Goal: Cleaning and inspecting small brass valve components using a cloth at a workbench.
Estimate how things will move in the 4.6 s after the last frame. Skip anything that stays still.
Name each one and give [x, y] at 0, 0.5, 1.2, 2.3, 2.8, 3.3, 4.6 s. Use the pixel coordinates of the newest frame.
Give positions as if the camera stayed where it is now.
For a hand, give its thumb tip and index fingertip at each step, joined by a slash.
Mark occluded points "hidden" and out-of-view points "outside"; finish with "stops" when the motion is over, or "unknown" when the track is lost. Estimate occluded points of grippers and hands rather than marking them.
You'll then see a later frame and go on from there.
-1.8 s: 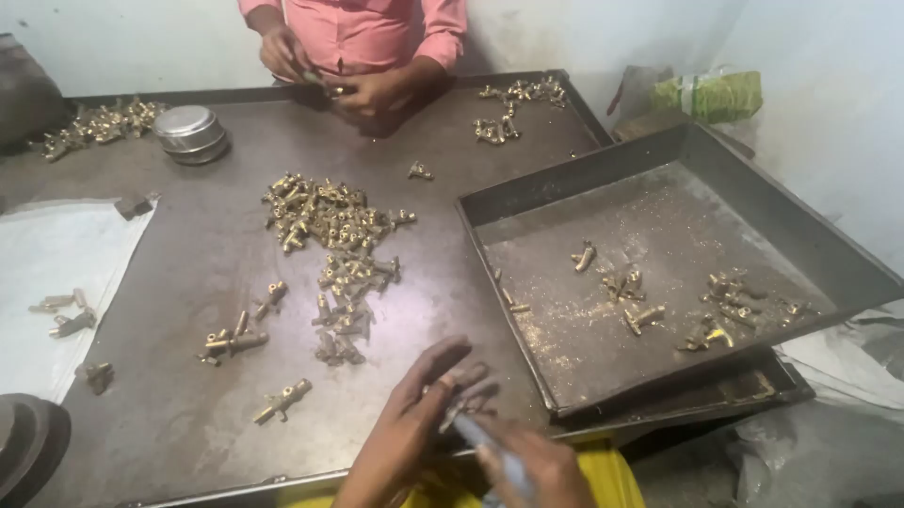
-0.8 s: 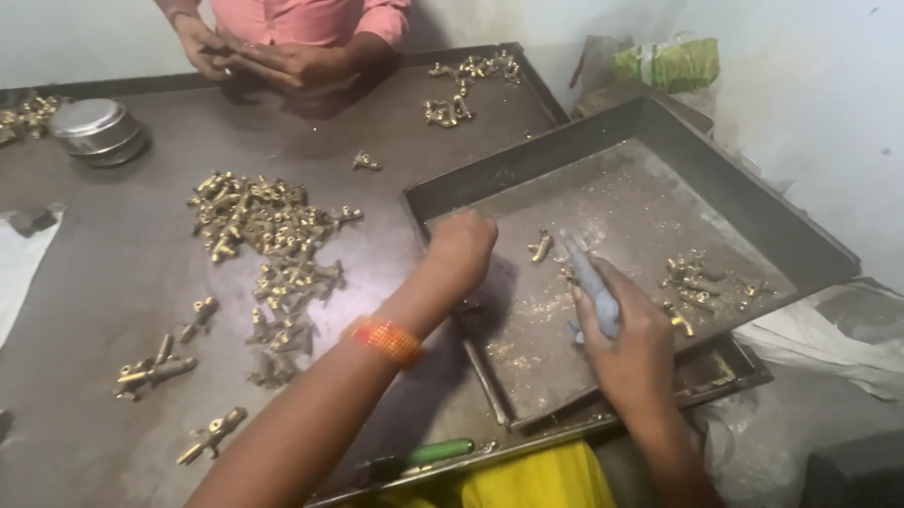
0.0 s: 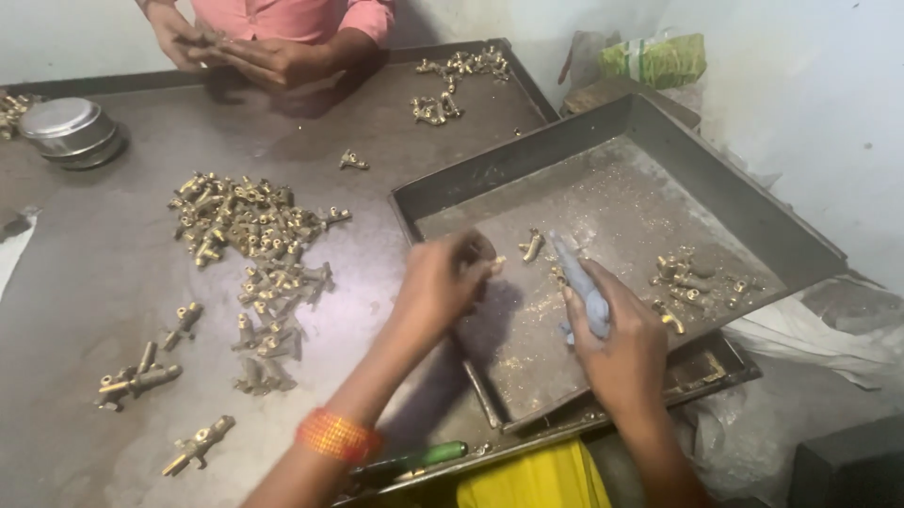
blue cloth-wrapped pointed tool: [585, 292] [545, 326] [535, 328] [509, 410] [442, 446] [618, 277] [581, 358]
brass valve body: [473, 268] [494, 439] [455, 467] [393, 456] [403, 470] [259, 310] hidden
brass valve body: [533, 246] [533, 246] [533, 246] [533, 246] [533, 246] [533, 246] [445, 297]
small brass pin: [497, 262] hidden hidden [460, 387] [464, 347] [468, 310] [468, 310]
left hand: [494, 265]/[491, 259] [516, 410]/[508, 404] [469, 442]/[462, 435] [367, 419]/[379, 375] [382, 422]/[401, 369] [277, 314]/[254, 282] [431, 299]/[441, 277]
right hand: [569, 297]/[586, 261] [521, 327]/[522, 318] [510, 327]/[523, 313] [474, 408]/[479, 382] [412, 475]/[419, 429] [586, 290]/[594, 285] [574, 352]/[567, 324]

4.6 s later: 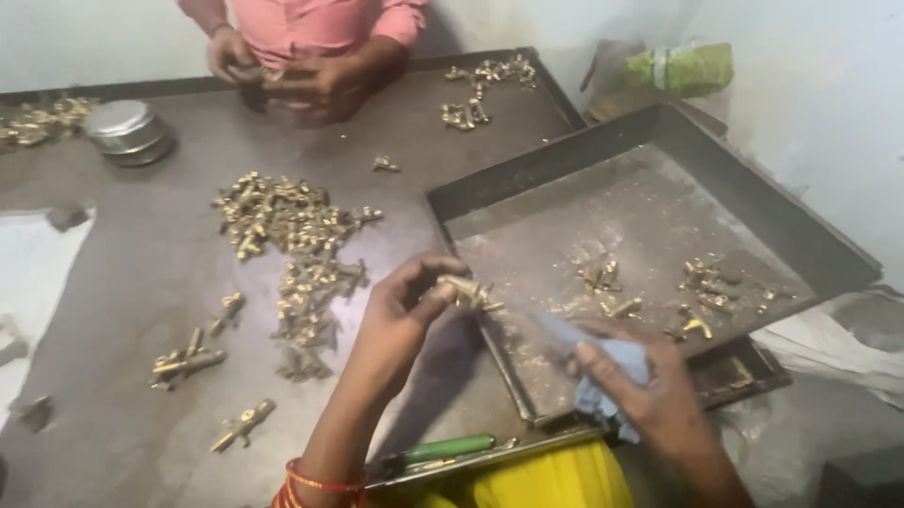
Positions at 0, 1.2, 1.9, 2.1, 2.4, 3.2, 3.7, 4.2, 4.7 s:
blue cloth-wrapped pointed tool: [600, 356] [467, 457] [614, 320] [619, 295] [606, 295] [607, 292] [614, 298] [574, 307] [581, 286]
brass valve body: [469, 292] [410, 363] hidden hidden hidden hidden [496, 285] [518, 403] [438, 417]
small brass pin: [490, 307] [490, 307] [490, 307] [490, 307] hidden hidden [534, 289] [511, 321] [485, 359]
left hand: [456, 294]/[466, 272] [430, 321]/[429, 292] [405, 434]/[433, 395] [438, 344]/[464, 304] [493, 281]/[504, 270] [497, 284]/[494, 286] [523, 290]/[525, 275] [535, 390]/[531, 377] [476, 386]/[464, 379]
right hand: [594, 349]/[586, 323] [460, 437]/[456, 408] [588, 332]/[597, 301] [606, 299]/[619, 265] [594, 297]/[607, 264] [598, 293]/[609, 267] [602, 298]/[614, 269] [552, 303]/[552, 296] [540, 299]/[554, 294]

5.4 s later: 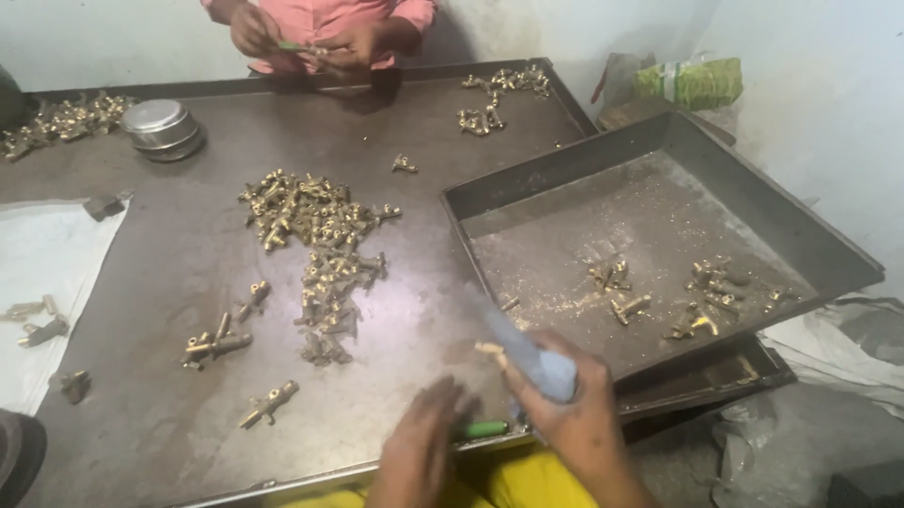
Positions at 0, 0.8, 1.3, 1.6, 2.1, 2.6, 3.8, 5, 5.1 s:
blue cloth-wrapped pointed tool: [534, 361] [476, 382] [600, 292] [657, 277] [629, 277] [620, 283] [604, 348] [507, 422] [488, 435]
brass valve body: [434, 394] [404, 395] hidden hidden hidden hidden hidden hidden hidden
brass valve body: hidden [621, 263] [621, 263] [621, 263] [621, 263] [621, 263] [512, 260] [459, 350] [455, 356]
small brass pin: [489, 349] hidden hidden [511, 282] stops
left hand: [434, 404]/[447, 378] [400, 391]/[386, 361] [399, 345]/[338, 278] [404, 284]/[340, 234] [386, 216]/[325, 188] [413, 214]/[394, 180] [505, 267]/[496, 233] [468, 319]/[460, 288] [456, 317]/[451, 303]
right hand: [504, 373]/[505, 354] [450, 406]/[458, 378] [569, 304]/[585, 266] [621, 281]/[644, 252] [604, 290]/[624, 254] [613, 280]/[616, 266] [592, 347]/[579, 323] [489, 427]/[476, 400] [478, 430]/[476, 397]

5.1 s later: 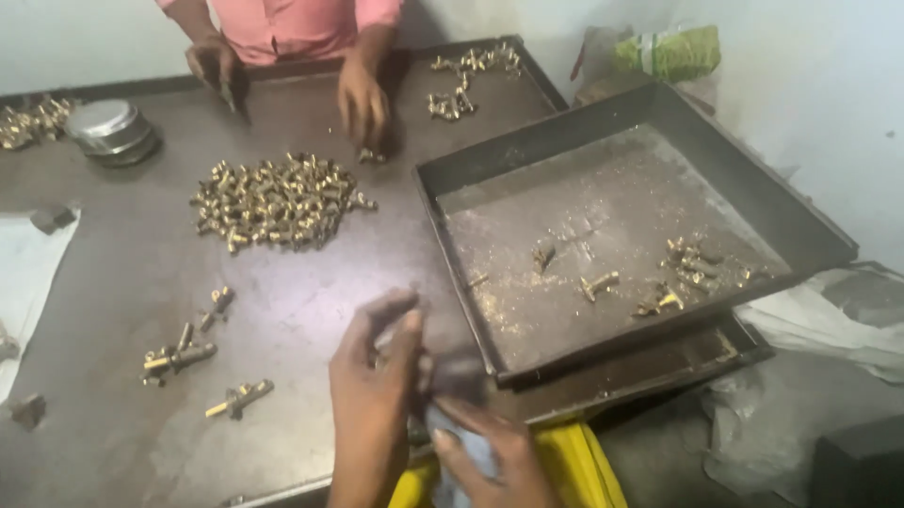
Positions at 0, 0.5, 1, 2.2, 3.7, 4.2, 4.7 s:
blue cloth-wrapped pointed tool: [462, 444] [473, 450] [605, 256] [659, 282] hidden [471, 316] [486, 367]
brass valve body: [421, 367] [382, 413] hidden [442, 208] hidden hidden [395, 418]
small brass pin: [477, 281] [477, 281] hidden [475, 225] hidden hidden [446, 351]
left hand: [420, 326]/[417, 311] [373, 385]/[385, 339] [429, 250]/[453, 220] [469, 207]/[472, 211] unknown
right hand: [451, 440]/[449, 406] [475, 449]/[461, 424] [594, 259]/[606, 228] [644, 271]/[660, 255] [458, 308]/[459, 304] [458, 321]/[459, 304] [459, 372]/[467, 357]

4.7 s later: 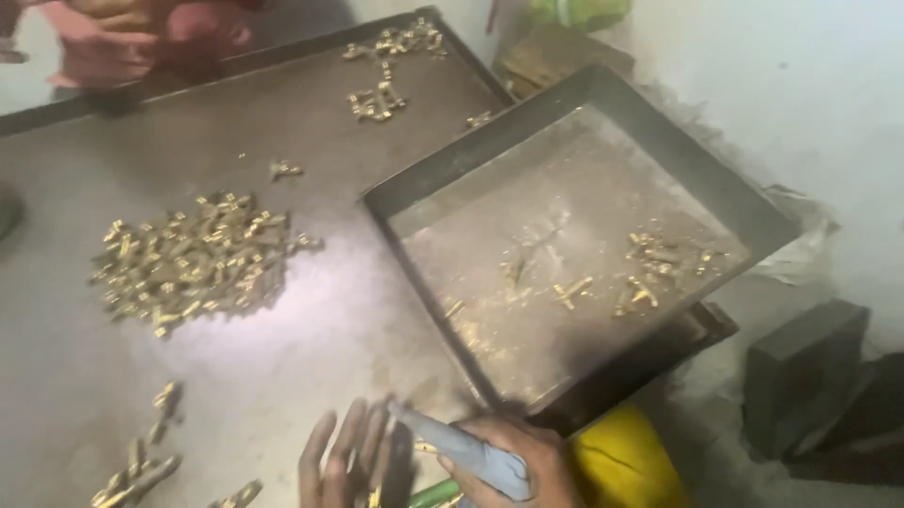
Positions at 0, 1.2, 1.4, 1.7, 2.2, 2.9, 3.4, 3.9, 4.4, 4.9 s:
blue cloth-wrapped pointed tool: [473, 452] [469, 457] [554, 369] [588, 316] [602, 315] [479, 476] [493, 490] [476, 478] [583, 329] [567, 315]
brass valve body: [376, 495] [387, 445] [317, 408] [288, 362] stops
brass valve body: [511, 274] [511, 274] [511, 274] [502, 277] [503, 279] [428, 375] [385, 444] [391, 442] hidden hidden
small brass pin: [425, 447] [444, 343] [446, 331] [446, 331] [446, 331] [446, 331] [446, 331] [446, 331] [446, 331] hidden
left hand: [337, 451]/[336, 417] [384, 457]/[382, 429] [344, 398]/[322, 361] [497, 279]/[495, 263] [503, 287]/[502, 244] [407, 372]/[442, 362] [405, 413]/[416, 395] [405, 423]/[410, 382] [401, 481]/[411, 444] [439, 308]/[441, 297]
right hand: [445, 467]/[450, 444] [443, 495]/[442, 427] [536, 394]/[538, 342] [574, 323]/[593, 293] [584, 326]/[592, 295] [473, 480]/[464, 441] [475, 479]/[463, 461] outside/[443, 493] [553, 348]/[549, 308] [555, 319]/[564, 282]

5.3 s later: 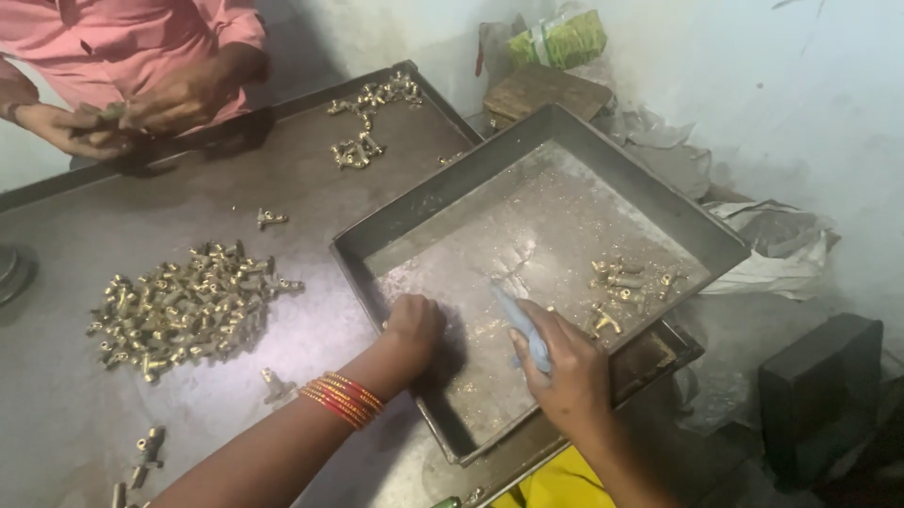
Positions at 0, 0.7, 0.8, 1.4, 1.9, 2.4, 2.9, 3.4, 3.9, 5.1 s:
blue cloth-wrapped pointed tool: [524, 327] [528, 329] [526, 330] [536, 322] [478, 374] [509, 348] [411, 461] [483, 422] outside [600, 301]
brass valve body: hidden hidden hidden [431, 366] [451, 495] [337, 499] [409, 507] hidden hidden [252, 438]
brass valve body: [532, 321] [532, 321] [532, 321] [532, 321] [532, 321] [532, 321] [532, 321] [532, 321] [532, 321] [565, 304]
small brass pin: hidden hidden hidden [475, 346] [427, 381] [368, 423] [405, 418] [439, 413] hidden hidden
left hand: [425, 342]/[425, 333] [446, 364]/[442, 356] [449, 370]/[444, 362] [462, 359]/[464, 346] [469, 453]/[464, 457] [366, 445]/[345, 443] [392, 459]/[405, 467] outside/[413, 480] [350, 475]/[358, 427] [551, 313]/[565, 295]
right hand: [518, 333]/[524, 302] [518, 332]/[526, 299] [518, 332]/[526, 299] [522, 327]/[530, 294] [458, 377]/[464, 359] [476, 365]/[483, 339] [402, 477]/[389, 438] [455, 439]/[456, 402] outside [589, 302]/[604, 279]

